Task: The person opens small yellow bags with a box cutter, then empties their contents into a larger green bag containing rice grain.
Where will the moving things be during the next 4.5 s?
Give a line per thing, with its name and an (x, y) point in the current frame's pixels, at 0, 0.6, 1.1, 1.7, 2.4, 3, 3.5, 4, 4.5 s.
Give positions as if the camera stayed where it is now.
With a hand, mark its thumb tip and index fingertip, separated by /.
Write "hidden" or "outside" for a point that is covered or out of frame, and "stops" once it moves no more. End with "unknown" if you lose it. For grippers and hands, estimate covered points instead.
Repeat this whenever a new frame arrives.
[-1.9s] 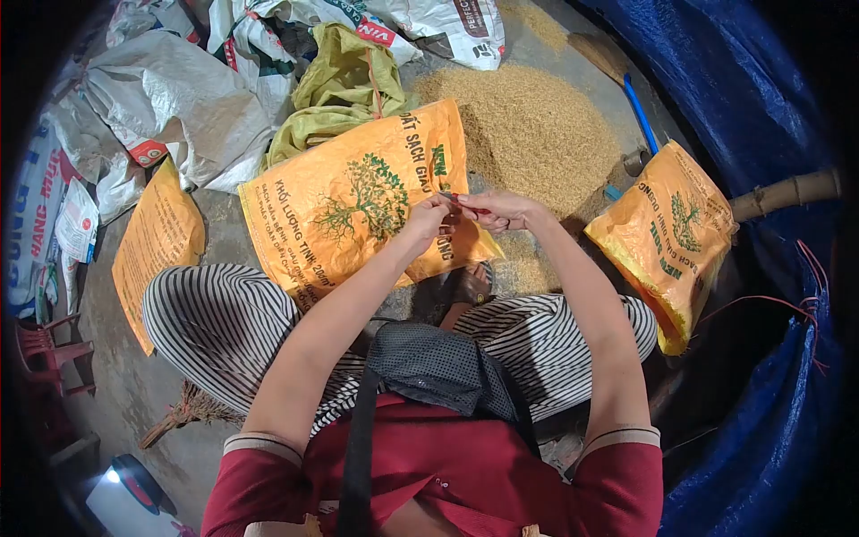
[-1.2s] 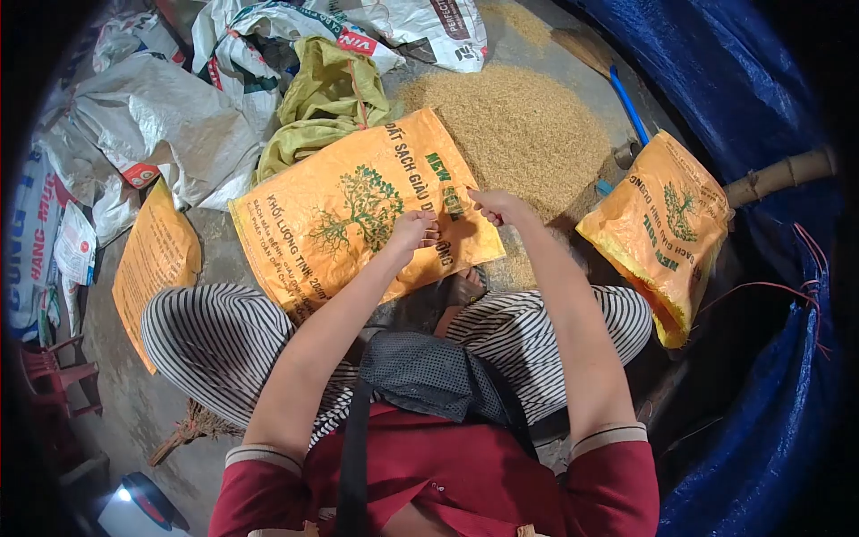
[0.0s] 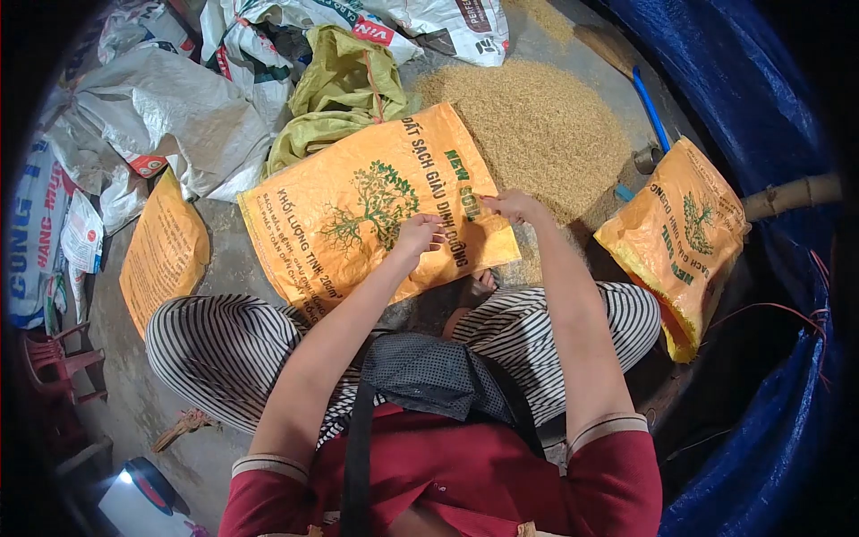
yellow printed woven bag: (373, 205) (373, 205) (373, 205) (373, 205) (375, 203) (410, 179) (440, 161) (443, 163) (447, 164)
red box cutter: (497, 199) (493, 190) (440, 201) (516, 173) (475, 157) (490, 58) (573, 33) (478, 98) (475, 106)
left hand: (436, 225)/(440, 221) (437, 219)/(441, 214) (452, 207)/(457, 204) (447, 215)/(453, 211) (402, 170)/(407, 165) (313, 9)/(331, 9) (333, 42)/(347, 48) (358, 39)/(361, 39) (381, 55)/(378, 47)
right hand: (481, 199)/(497, 212) (491, 183)/(496, 200) (447, 198)/(458, 217) (510, 177)/(516, 182) (455, 166)/(456, 168) (451, 107)/(428, 75) (565, 29)/(573, 29) (485, 70)/(452, 103) (485, 80)/(463, 113)

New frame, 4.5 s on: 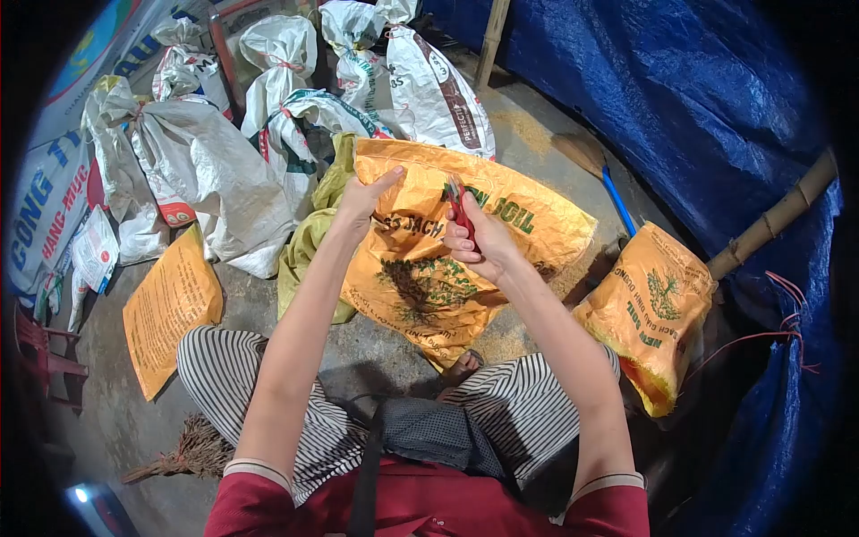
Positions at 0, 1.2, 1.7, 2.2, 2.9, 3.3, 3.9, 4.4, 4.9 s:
yellow printed woven bag: (440, 258) (435, 254) (440, 258) (440, 257) (437, 270) (433, 264) (432, 269) (434, 268) (424, 267)
red box cutter: (460, 212) (519, 133) (481, 201) (478, 175) (429, 212) (425, 186) (413, 204) (403, 193) (405, 185)
left hand: (401, 172)/(398, 165) (387, 183)/(383, 179) (392, 182)/(389, 178) (391, 184)/(387, 180) (393, 186)/(390, 180) (399, 191)/(397, 183) (380, 177)/(392, 182) (366, 173)/(394, 190) (353, 172)/(396, 178)
right hand: (468, 194)/(453, 217) (527, 130)/(509, 155) (485, 184)/(478, 207) (488, 154)/(480, 177) (434, 193)/(426, 218) (430, 168)/(422, 196) (418, 184)/(413, 214) (406, 175)/(399, 200) (407, 163)/(401, 190)

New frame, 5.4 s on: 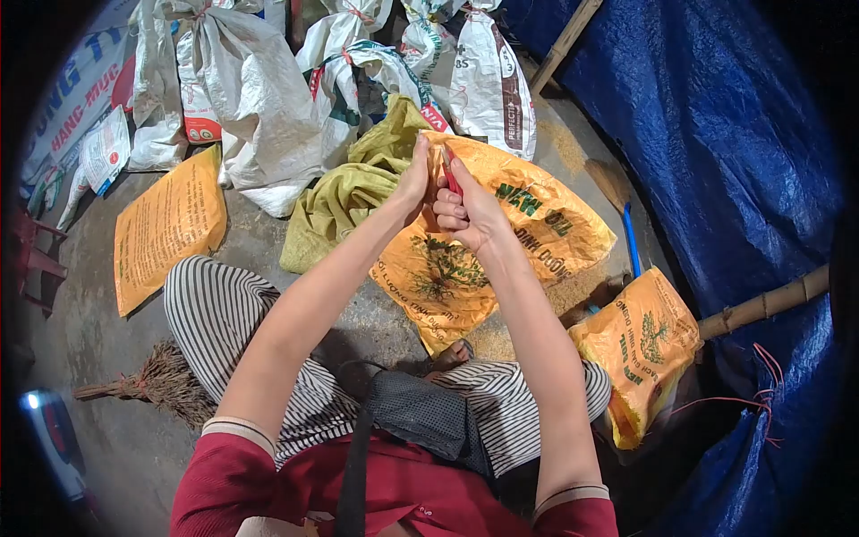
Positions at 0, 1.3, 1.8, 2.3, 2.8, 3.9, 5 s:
yellow printed woven bag: (463, 252) (458, 249) (472, 243) (478, 247) (477, 240) (496, 243) (485, 267)
red box cutter: (450, 173) (500, 124) (582, 182) (580, 203) (587, 210) (579, 218) (551, 240)
left hand: (419, 136)/(452, 165) (424, 160)/(443, 170) (453, 173)/(458, 174) (447, 139)/(456, 142) (422, 131)/(423, 125) (407, 111)/(404, 80) (464, 226)/(483, 219)
right hand: (455, 160)/(447, 185) (507, 111)/(494, 130) (577, 186)/(584, 169) (567, 208)/(570, 200) (572, 212)/(576, 214) (567, 223)/(568, 218) (550, 249)/(551, 248)

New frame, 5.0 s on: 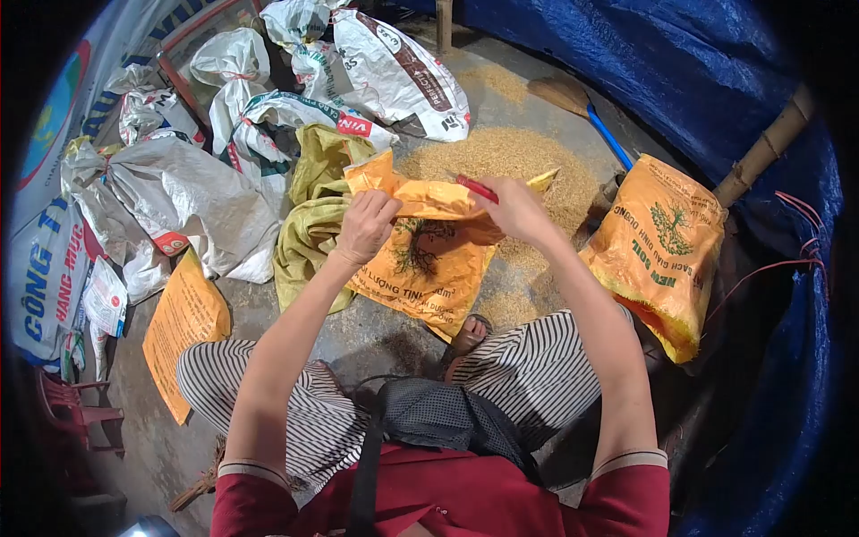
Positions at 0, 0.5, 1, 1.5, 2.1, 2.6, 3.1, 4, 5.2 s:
red box cutter: (476, 188) (440, 204) (637, 123) (626, 110) (556, 144) (539, 154) (532, 152) (534, 143) (508, 160)
left hand: (386, 219)/(398, 204) (398, 234)/(408, 221) (405, 234)/(414, 222) (403, 223)/(408, 208) (396, 222)/(398, 211) (407, 200)/(419, 157) (452, 216)/(449, 215) (451, 205)/(445, 209) (450, 206)/(446, 207)
right hand: (479, 197)/(482, 196) (446, 218)/(451, 211) (613, 120)/(608, 119) (612, 126)/(608, 119) (553, 145)/(553, 143) (523, 176)/(530, 181) (508, 171)/(506, 173) (522, 157)/(531, 159) (490, 178)/(506, 184)

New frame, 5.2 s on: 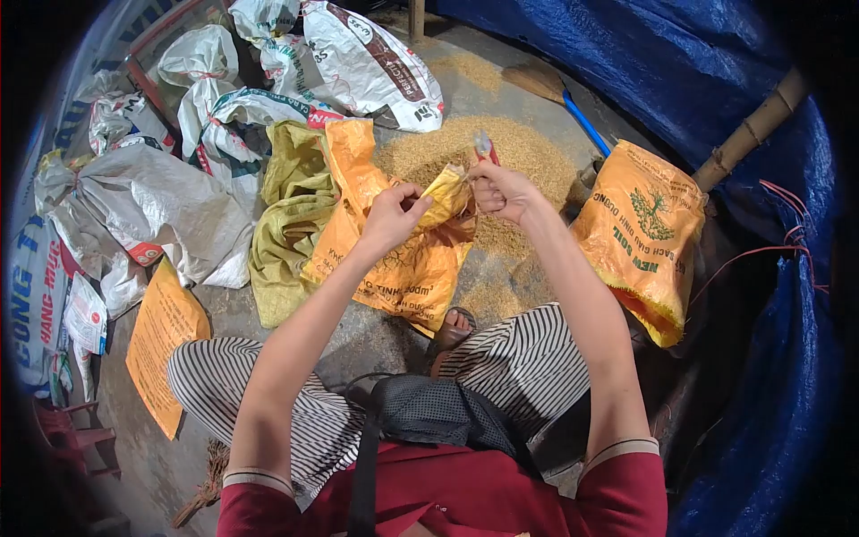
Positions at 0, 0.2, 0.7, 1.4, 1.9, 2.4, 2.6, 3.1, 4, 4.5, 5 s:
yellow printed woven bag: (396, 242) (392, 242) (394, 244) (398, 243) (390, 245) (383, 241) (397, 226) (417, 202) (415, 206) (424, 192) (472, 165)
red box cutter: (487, 152) (521, 131) (478, 158) (616, 142) (648, 126) (483, 171) (522, 146) (534, 163) (508, 171) (474, 173) (516, 141)
left hand: (428, 201)/(424, 203) (423, 200)/(419, 201) (424, 201)/(419, 204) (422, 204)/(417, 206) (432, 207)/(428, 203) (417, 192)/(416, 177) (348, 171)/(340, 162) (349, 271)/(339, 280) (360, 263)/(361, 259) (388, 210)/(391, 205) (472, 97)/(475, 101)
right hand: (469, 171)/(486, 177) (494, 147)/(510, 159) (463, 181)/(475, 187) (591, 134)/(594, 144) (639, 130)/(624, 127) (469, 192)/(479, 186) (498, 166)/(511, 174) (521, 169)/(522, 171) (498, 183)/(496, 182) (458, 192)/(475, 186) (507, 161)/(525, 140)

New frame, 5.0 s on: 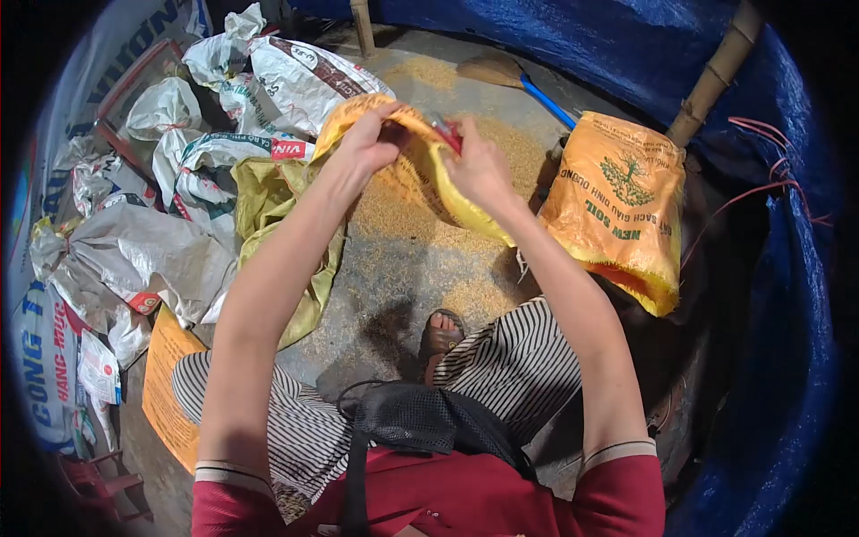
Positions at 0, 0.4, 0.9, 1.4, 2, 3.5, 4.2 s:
yellow printed woven bag: (409, 168) (419, 97) (440, 48) (442, 43) (421, 46) (454, 38) (395, 24)
red box cutter: (447, 134) (462, 34) outside outside outside hidden hidden
left hand: (398, 102)/(402, 105) (386, 68)/(388, 74) (292, 161)/(300, 162) (331, 164)/(337, 163) (370, 75)/(360, 48) (389, 79)/(387, 61) (337, 61)/(336, 36)
right hand: (441, 157)/(457, 132) (463, 49)/(467, 47) outside outside outside outside unknown

